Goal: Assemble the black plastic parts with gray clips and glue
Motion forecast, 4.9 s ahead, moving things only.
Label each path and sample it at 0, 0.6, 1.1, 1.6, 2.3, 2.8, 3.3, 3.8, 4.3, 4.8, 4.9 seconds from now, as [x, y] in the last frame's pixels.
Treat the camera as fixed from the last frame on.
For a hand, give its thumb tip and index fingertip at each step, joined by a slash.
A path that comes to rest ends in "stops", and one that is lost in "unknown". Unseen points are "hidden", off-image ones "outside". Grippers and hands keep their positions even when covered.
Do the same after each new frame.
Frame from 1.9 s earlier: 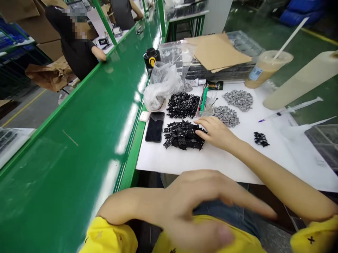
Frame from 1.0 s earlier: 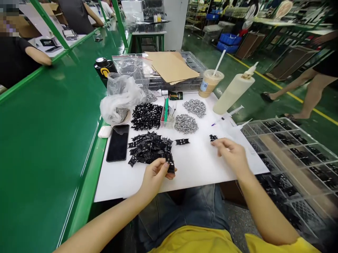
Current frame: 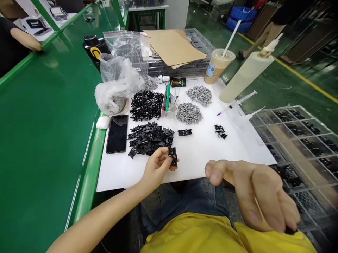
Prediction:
black plastic plate: [173, 157] [175, 158] [183, 161] [180, 161] [180, 161] [180, 161] [180, 161] [182, 159] stops
small black clip: [290, 229] [245, 227] [216, 226] [225, 220] [237, 212] [225, 204] [215, 174] [209, 158] [200, 153] [191, 151] [192, 151]
left hand: [176, 156]/[171, 154] [174, 159]/[175, 153] [175, 175]/[185, 159] [185, 190]/[192, 181] [171, 181]/[180, 175] [188, 194]/[181, 184] [188, 194]/[191, 187] [179, 171]/[183, 161] [180, 174]/[184, 165] stops
right hand: [299, 246]/[272, 226] [230, 241]/[222, 229] [218, 234]/[211, 227] [211, 225]/[205, 223] [247, 220]/[232, 220] [226, 202]/[217, 209] unknown

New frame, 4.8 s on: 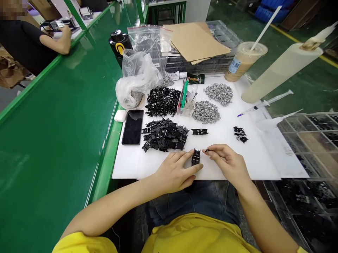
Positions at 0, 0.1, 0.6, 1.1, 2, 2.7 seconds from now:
black plastic plate: [196, 158] [196, 158] [196, 157] [195, 157] [193, 170] [191, 162]
small black clip: [206, 150] [206, 151] [198, 155] hidden hidden hidden
left hand: [193, 176]/[200, 165] [193, 174]/[197, 165] [193, 175]/[198, 166] [193, 175]/[198, 165] [191, 175]/[198, 165] [187, 165]/[193, 158]
right hand: [209, 152]/[207, 150] [209, 152]/[207, 150] [200, 156]/[198, 155] [201, 160]/[195, 157] [195, 167]/[195, 166] [243, 135]/[243, 128]

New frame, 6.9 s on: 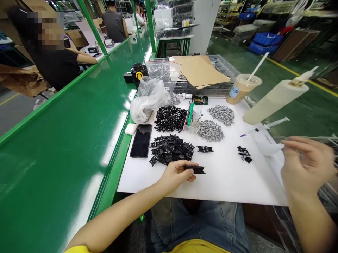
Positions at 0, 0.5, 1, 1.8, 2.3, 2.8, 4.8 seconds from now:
black plastic plate: [195, 169] [196, 169] [196, 168] [195, 168] [195, 169] [198, 171] [205, 157]
thin metal pick: hidden [193, 115] [224, 144] [213, 157] [215, 174] [214, 147] hidden
left hand: [199, 172]/[198, 166] [199, 172]/[197, 167] [197, 170]/[195, 165] [198, 169]/[196, 165] [197, 168]/[194, 167] [197, 173]/[197, 168] [196, 190]/[201, 190]
right hand: [280, 146]/[278, 138] [194, 115]/[190, 115] [231, 140]/[224, 138] [221, 153]/[214, 155] [225, 179]/[214, 178] [223, 143]/[215, 145] [199, 96]/[201, 95]

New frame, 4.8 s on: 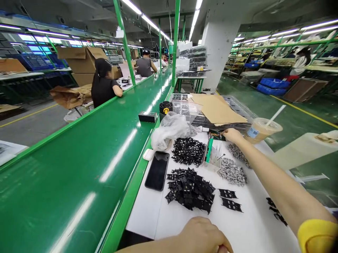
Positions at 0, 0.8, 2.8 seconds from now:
large yellowish glue bottle: [301, 151] [301, 151] [290, 126]
black and green tube: [218, 135] [203, 131] [206, 131]
left hand: [222, 251]/[227, 252] [216, 250]/[226, 251] [213, 246]/[226, 251]
right hand: [218, 131]/[220, 130] [210, 129]/[210, 129] [288, 110]/[314, 100]

